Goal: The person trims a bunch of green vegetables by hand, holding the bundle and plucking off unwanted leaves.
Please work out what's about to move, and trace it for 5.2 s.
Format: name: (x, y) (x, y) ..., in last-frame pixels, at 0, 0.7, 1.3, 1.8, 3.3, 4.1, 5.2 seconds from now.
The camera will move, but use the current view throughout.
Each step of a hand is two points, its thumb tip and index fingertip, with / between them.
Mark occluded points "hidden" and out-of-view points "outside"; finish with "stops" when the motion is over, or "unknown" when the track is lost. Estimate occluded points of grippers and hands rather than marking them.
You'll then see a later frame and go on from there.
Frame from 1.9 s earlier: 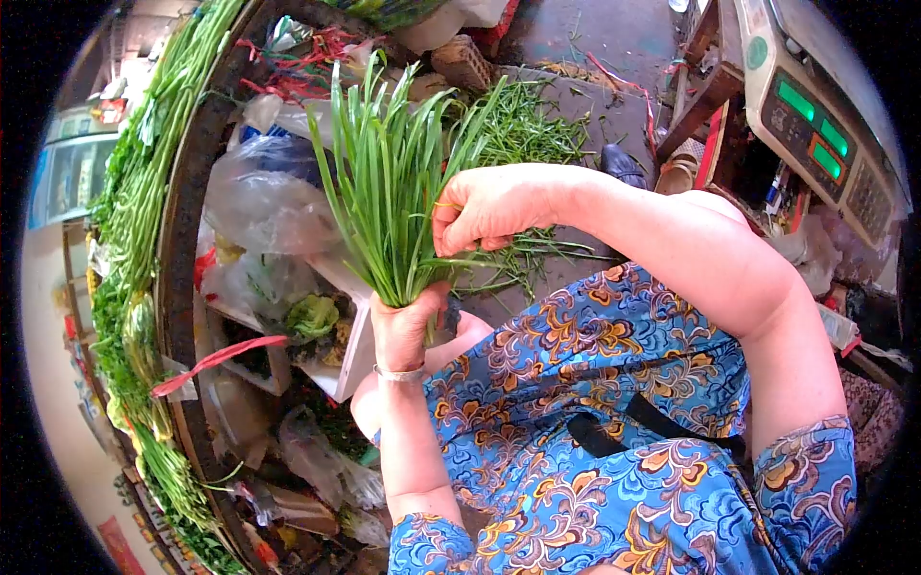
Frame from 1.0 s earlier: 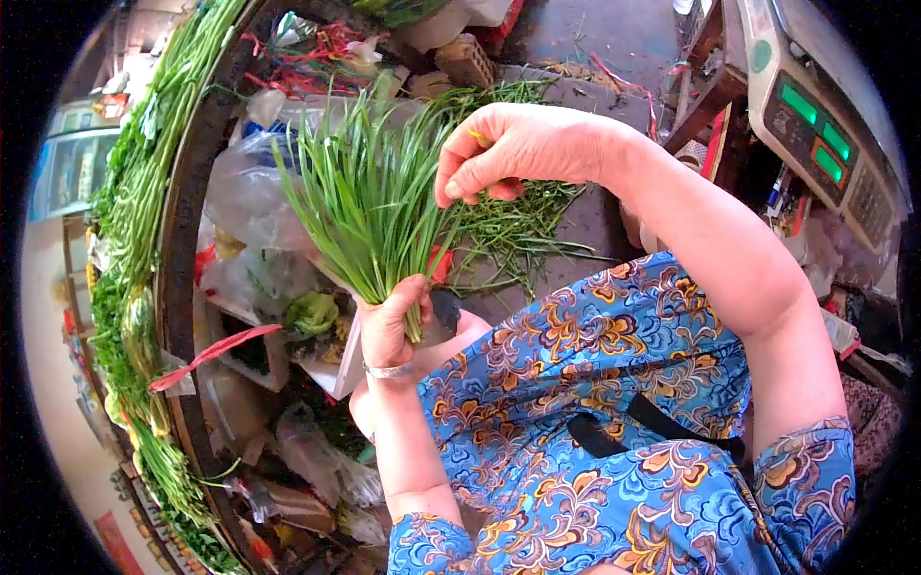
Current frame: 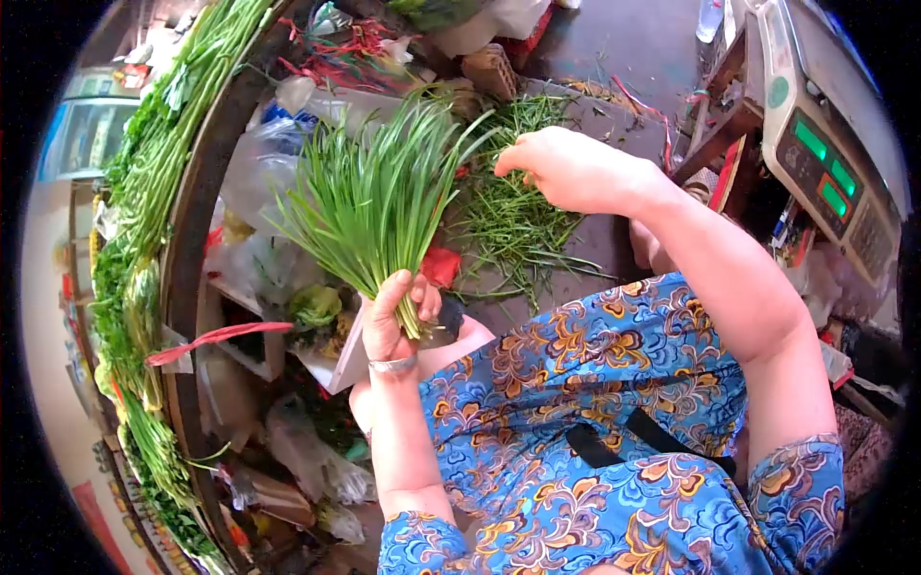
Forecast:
bunch of green garlic chives: (377, 213) (374, 210) (382, 209) (382, 206) (408, 212) (445, 220) (446, 217)
left hand: (397, 269)/(409, 291) (395, 286)/(418, 279) (405, 290)/(420, 296) (407, 296)/(425, 278) (422, 329)/(440, 277) (461, 338)/(469, 294) (467, 321)/(463, 292)
right hand: (536, 173)/(506, 168) (515, 203)/(484, 166) (501, 169)/(475, 148) (494, 195)/(489, 159) (578, 17)/(566, 41) (478, 108)/(473, 95) (489, 108)/(479, 104)

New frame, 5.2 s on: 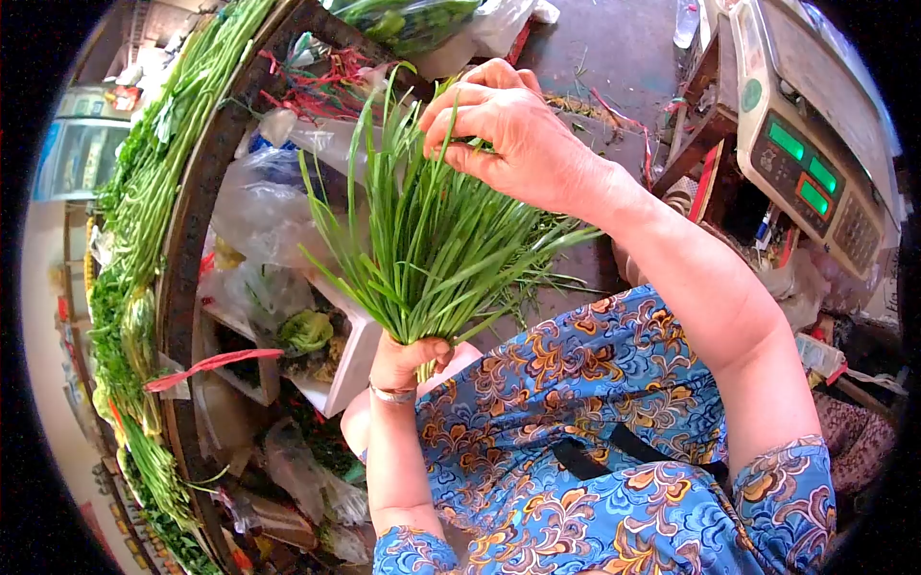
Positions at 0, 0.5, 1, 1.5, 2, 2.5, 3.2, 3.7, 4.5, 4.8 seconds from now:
bunch of green garlic chives: (422, 247) (417, 248) (417, 248) (401, 239) (409, 242) (411, 247) (420, 254) stops
left hand: (446, 346)/(442, 318) (442, 345)/(442, 321) (442, 348)/(440, 319) (436, 327)/(434, 313) (439, 336)/(438, 313) (442, 344)/(440, 317) (445, 357)/(444, 312) (446, 359)/(446, 316) (451, 351)/(446, 316) (451, 350)/(445, 315)
right hand: (452, 143)/(443, 140) (443, 164)/(429, 162) (457, 193)/(444, 181) (458, 200)/(454, 191) (453, 188)/(459, 179) (450, 141)/(459, 135) (443, 166)/(423, 156) (436, 184)/(425, 160) (438, 168)/(439, 158) (447, 171)/(446, 164)

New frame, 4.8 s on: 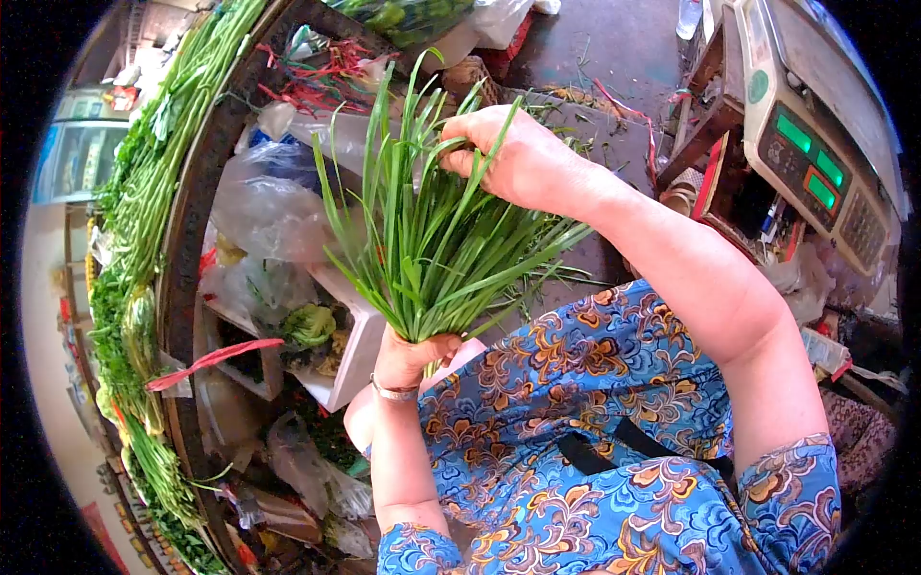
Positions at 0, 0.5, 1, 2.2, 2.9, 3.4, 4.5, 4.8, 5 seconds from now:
bunch of green garlic chives: (427, 247) (427, 250) (428, 251) (423, 246) (422, 245) (425, 242) (429, 240) (424, 235) (416, 232)
right hand: (449, 160)/(448, 154) (464, 155)/(450, 145) (448, 168)/(448, 156) (444, 187)/(448, 173) (446, 193)/(444, 175) (449, 189)/(442, 175) (459, 108)/(462, 100) (486, 74)/(487, 69) (506, 57)/(514, 42)

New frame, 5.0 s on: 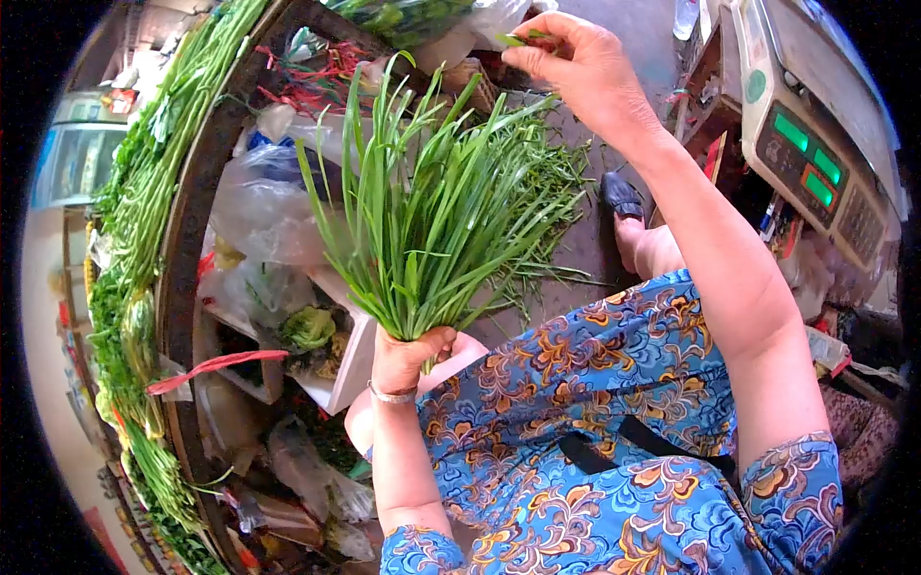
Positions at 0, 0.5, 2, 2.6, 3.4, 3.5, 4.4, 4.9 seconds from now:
bunch of green garlic chives: (417, 233) (414, 230) (437, 236) (408, 242) (418, 234) (417, 237) (406, 238) (400, 236)
left hand: (450, 332)/(440, 311) (451, 330)/(440, 310) (454, 331)/(444, 304) (439, 339)/(431, 309) (447, 323)/(443, 311) (449, 323)/(445, 311) (443, 326)/(440, 311) (432, 322)/(430, 311)
right hand: (507, 58)/(514, 44) (471, 133)/(462, 127) (475, 171)/(474, 151) (471, 218)/(488, 230) (460, 185)/(462, 180) (453, 191)/(457, 189) (460, 227)/(457, 218) (470, 155)/(471, 146)

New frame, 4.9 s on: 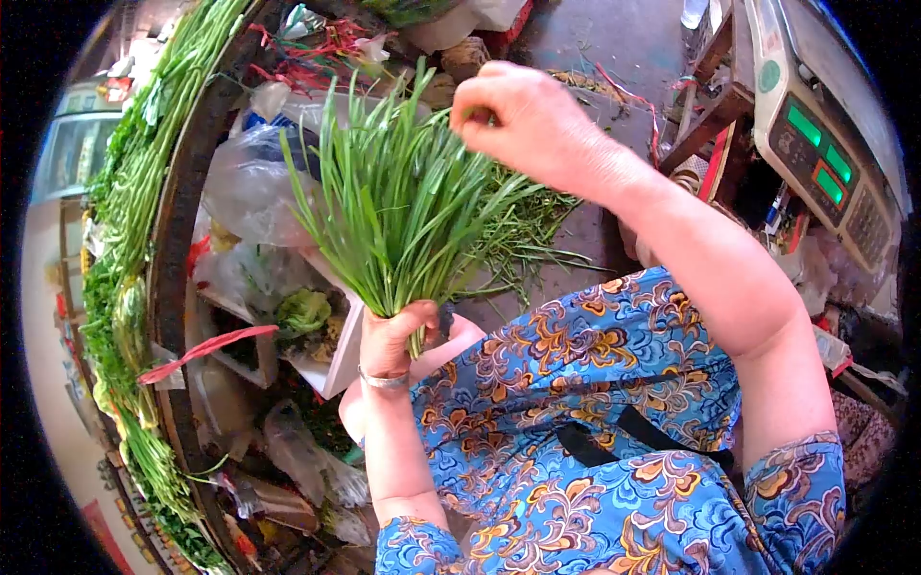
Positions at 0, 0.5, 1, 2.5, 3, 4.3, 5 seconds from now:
bunch of green garlic chives: (394, 216) (381, 214) (394, 216) (370, 227) (378, 227) (391, 227) (394, 226)
left hand: (427, 306)/(425, 295) (418, 318)/(413, 289) (431, 326)/(421, 290) (420, 319)/(411, 288) (422, 321)/(411, 289) (432, 333)/(417, 291) (433, 329)/(420, 291)
right hand: (469, 130)/(471, 121) (526, 74)/(501, 63) (455, 134)/(447, 105) (459, 168)/(463, 156) (466, 166)/(468, 154) (461, 157)/(454, 147) (466, 104)/(468, 96)

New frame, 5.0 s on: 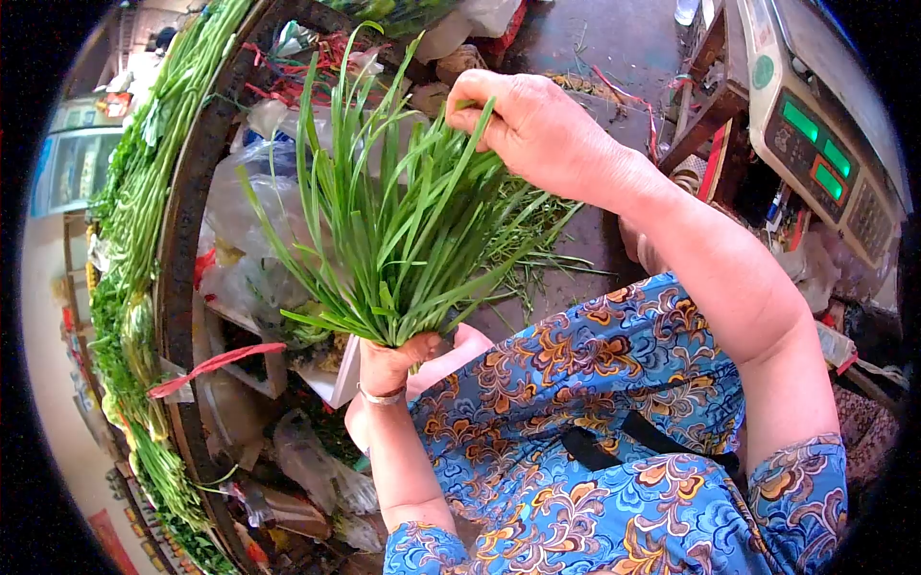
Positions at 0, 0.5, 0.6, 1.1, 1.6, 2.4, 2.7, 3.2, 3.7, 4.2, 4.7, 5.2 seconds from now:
bunch of green garlic chives: (394, 241) (392, 239) (395, 239) (405, 244) (397, 244) (320, 243) (305, 244) (312, 228) (381, 133) (368, 128) (338, 161) (335, 188)
left hand: (436, 342)/(422, 305) (433, 337)/(419, 309) (435, 337)/(421, 310) (449, 348)/(436, 304) (448, 347)/(435, 305) (353, 307)/(370, 329) (345, 311)/(365, 326) (383, 302)/(381, 278) (410, 257)/(378, 236) (426, 273)/(364, 223) (474, 290)/(423, 214) (444, 299)/(433, 270)
right hand: (458, 120)/(461, 110) (483, 64)/(506, 60) (476, 76)/(503, 66) (422, 199)/(418, 175) (434, 221)/(430, 209) (480, 110)/(485, 93) (460, 172)/(476, 164) (377, 299)/(348, 248) (360, 234)/(365, 214) (369, 200)/(369, 186) (365, 269)/(344, 246) (350, 280)/(344, 245)

